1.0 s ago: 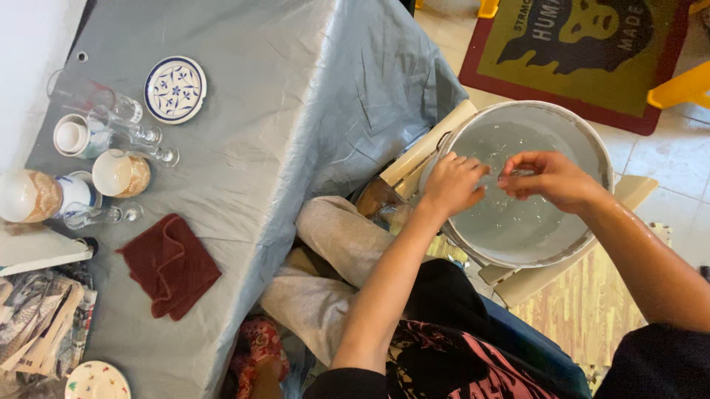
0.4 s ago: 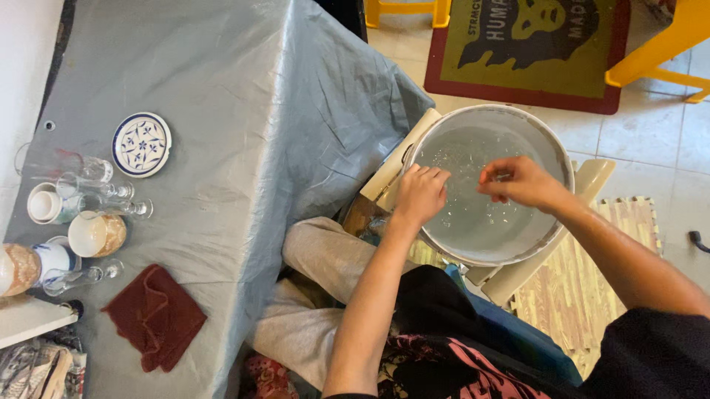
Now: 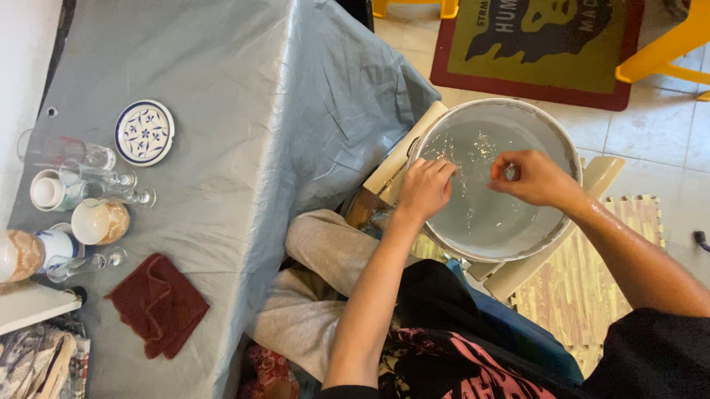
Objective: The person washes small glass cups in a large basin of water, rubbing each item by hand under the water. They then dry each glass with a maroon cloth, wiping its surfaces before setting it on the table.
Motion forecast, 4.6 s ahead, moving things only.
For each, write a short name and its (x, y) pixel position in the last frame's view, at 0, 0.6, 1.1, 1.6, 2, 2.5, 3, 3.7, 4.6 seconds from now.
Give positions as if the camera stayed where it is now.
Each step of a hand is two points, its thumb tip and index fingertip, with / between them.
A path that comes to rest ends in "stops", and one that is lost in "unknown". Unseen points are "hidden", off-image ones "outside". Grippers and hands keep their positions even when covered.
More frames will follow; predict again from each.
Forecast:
small clear stemmed glass: (509, 173) (521, 168) (518, 168) (516, 150) (322, 30) outside outside (135, 167) (206, 233)
maroon cloth: (156, 305) (156, 305) (156, 305) (156, 305) (157, 286) (259, 178) (269, 172) (265, 182) (190, 232)
left hand: (447, 180)/(452, 173) (446, 179)/(449, 179) (450, 179)/(455, 174) (273, 197)/(255, 174) (183, 255)/(176, 266) (245, 197)/(244, 170) (265, 187)/(267, 151) (244, 205)/(251, 169) (188, 250)/(185, 216)
right hand: (492, 187)/(498, 181) (503, 175)/(509, 168) (505, 181)/(507, 176) (500, 169)/(507, 160) (324, 61)/(339, 55) outside outside (210, 176)/(180, 170) (237, 208)/(225, 201)

